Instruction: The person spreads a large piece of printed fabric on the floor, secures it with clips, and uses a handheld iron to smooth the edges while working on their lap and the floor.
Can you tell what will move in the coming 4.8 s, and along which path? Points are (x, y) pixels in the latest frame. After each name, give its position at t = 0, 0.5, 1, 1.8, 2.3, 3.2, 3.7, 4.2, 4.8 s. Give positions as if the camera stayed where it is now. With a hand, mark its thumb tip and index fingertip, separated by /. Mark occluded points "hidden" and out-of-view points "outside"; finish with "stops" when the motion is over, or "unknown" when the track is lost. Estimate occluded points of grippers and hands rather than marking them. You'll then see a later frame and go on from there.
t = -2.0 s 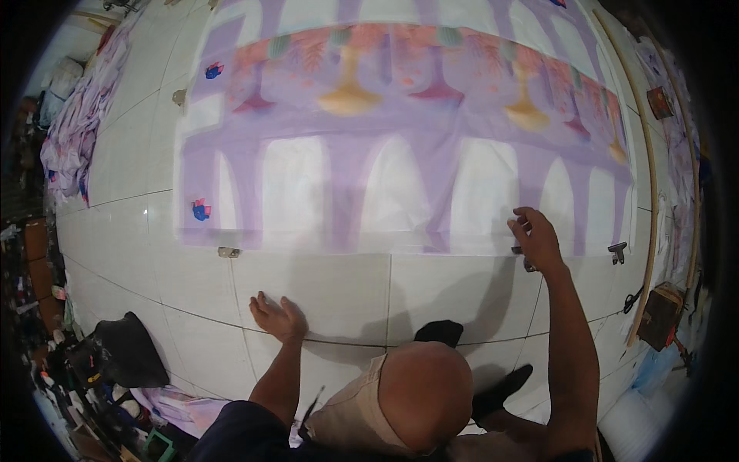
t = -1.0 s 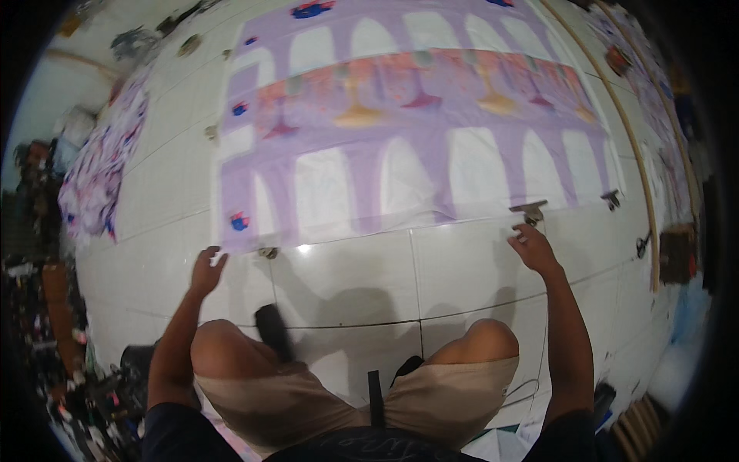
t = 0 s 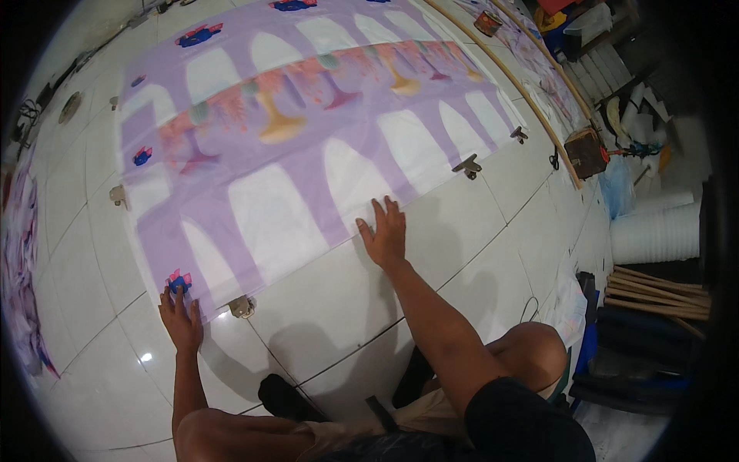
purple printed fabric sheet: (312, 127) (293, 143) (291, 135) (291, 135) (290, 135) (292, 131) (292, 131) (295, 128) (299, 120)
large brass-toned bulldog clip: (241, 306) (241, 306) (241, 304) (261, 334) (265, 341) stops
left hand: (190, 303)/(175, 287) (197, 315)/(187, 301) (214, 321)/(205, 308) (215, 318)/(206, 306) (215, 319)/(208, 308) stops
right hand: (354, 224)/(368, 202) (338, 247)/(347, 245) (238, 310)/(253, 314) (270, 337)/(291, 332) (281, 280)/(275, 273) (282, 280)/(278, 275) (246, 300)/(242, 297) stops

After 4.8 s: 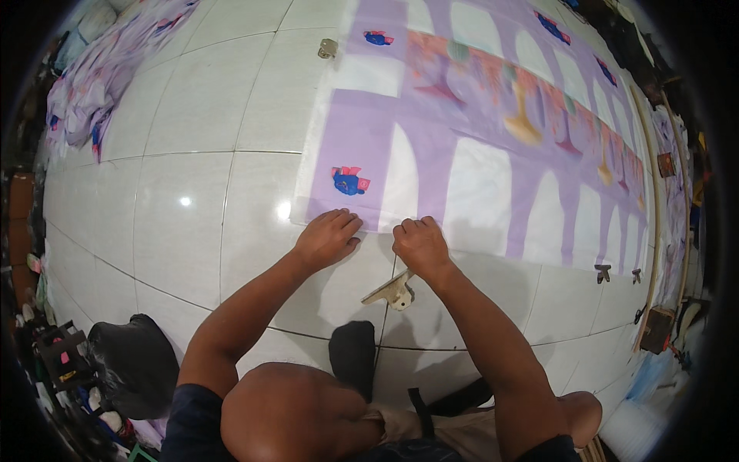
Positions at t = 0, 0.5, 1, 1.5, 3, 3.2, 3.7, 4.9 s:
purple printed fabric sheet: (514, 127) (515, 125) (481, 85) stops
large brass-toned bulldog clip: (394, 292) (394, 292) (394, 286) (391, 292) (396, 236) stops
left hand: (351, 235)/(356, 225) (348, 232)/(356, 224) (346, 234)/(356, 225) (343, 231)/(353, 224) (192, 414)/(196, 417) (167, 420)/(172, 426) (71, 128)/(74, 134) outside
right hand: (401, 240)/(402, 241) (399, 244)/(401, 242) (395, 300)/(404, 302) (396, 300)/(396, 303) (461, 380)/(471, 375) (462, 421)/(477, 406) unknown

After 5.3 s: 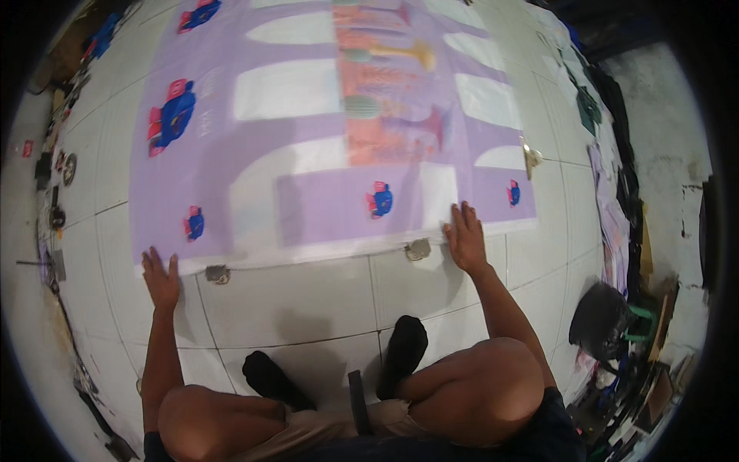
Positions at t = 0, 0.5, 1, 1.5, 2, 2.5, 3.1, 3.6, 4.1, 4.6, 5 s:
silver bulldog clip: (418, 248) (418, 248) (423, 247) (389, 290) (379, 296) stops
silver bulldog clip: (217, 274) (217, 274) (217, 274) (217, 274) (217, 274) (218, 273) (232, 295) (246, 331) (246, 331) (246, 330) (259, 306)
left hand: (172, 258)/(150, 247) (170, 258)/(147, 249) (169, 257)/(147, 246) (170, 258)/(147, 249) (190, 263)/(172, 248) (189, 259)/(167, 248) (188, 257)/(166, 247) (188, 256)/(158, 245) (186, 259)/(156, 248) stops
right hand: (448, 226)/(457, 205) (437, 245)/(442, 259) (423, 246)/(415, 256) (411, 291)/(420, 297) (357, 280)/(377, 268) (225, 259)/(234, 271) (241, 303)/(255, 313) (265, 276)/(267, 247) (269, 275)/(264, 251) (251, 342)/(273, 340) (267, 316)/(286, 301)

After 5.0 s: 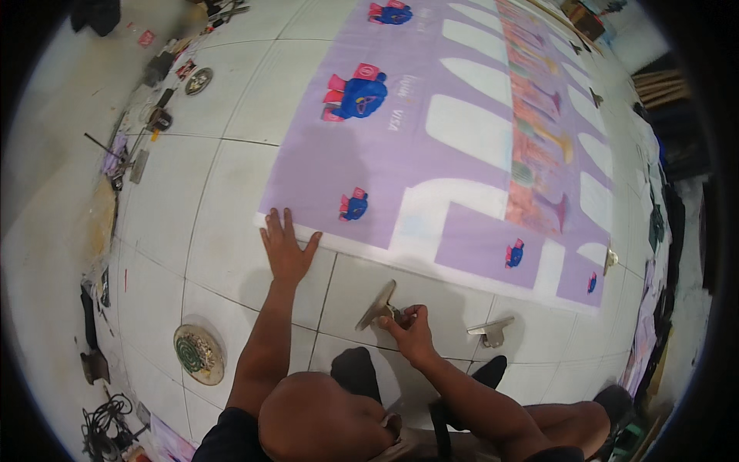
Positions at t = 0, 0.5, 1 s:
silver bulldog clip: (380, 306) (402, 271) (381, 256)
right hand: (386, 318)/(402, 310) (408, 283)/(403, 290) (382, 266)/(374, 275)

